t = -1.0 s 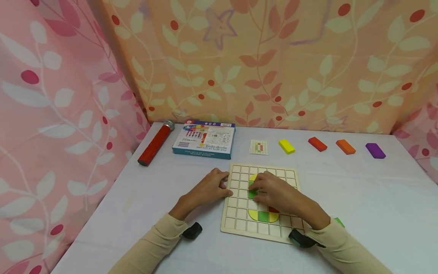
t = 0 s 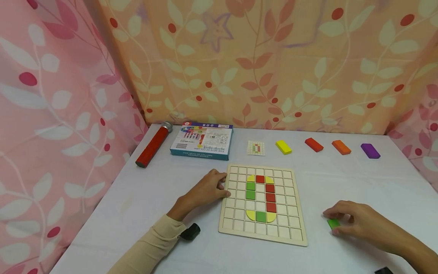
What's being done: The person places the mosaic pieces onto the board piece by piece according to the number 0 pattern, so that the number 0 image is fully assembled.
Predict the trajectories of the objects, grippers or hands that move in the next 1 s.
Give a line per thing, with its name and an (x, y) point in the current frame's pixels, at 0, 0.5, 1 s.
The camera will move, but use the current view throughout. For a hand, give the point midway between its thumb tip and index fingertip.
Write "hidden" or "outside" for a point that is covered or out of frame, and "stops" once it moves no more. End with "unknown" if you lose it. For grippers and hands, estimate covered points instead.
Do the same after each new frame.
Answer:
green square mosaic tile: (333, 223) (332, 223) (291, 208)
right hand: (327, 226) (331, 226) (286, 212)

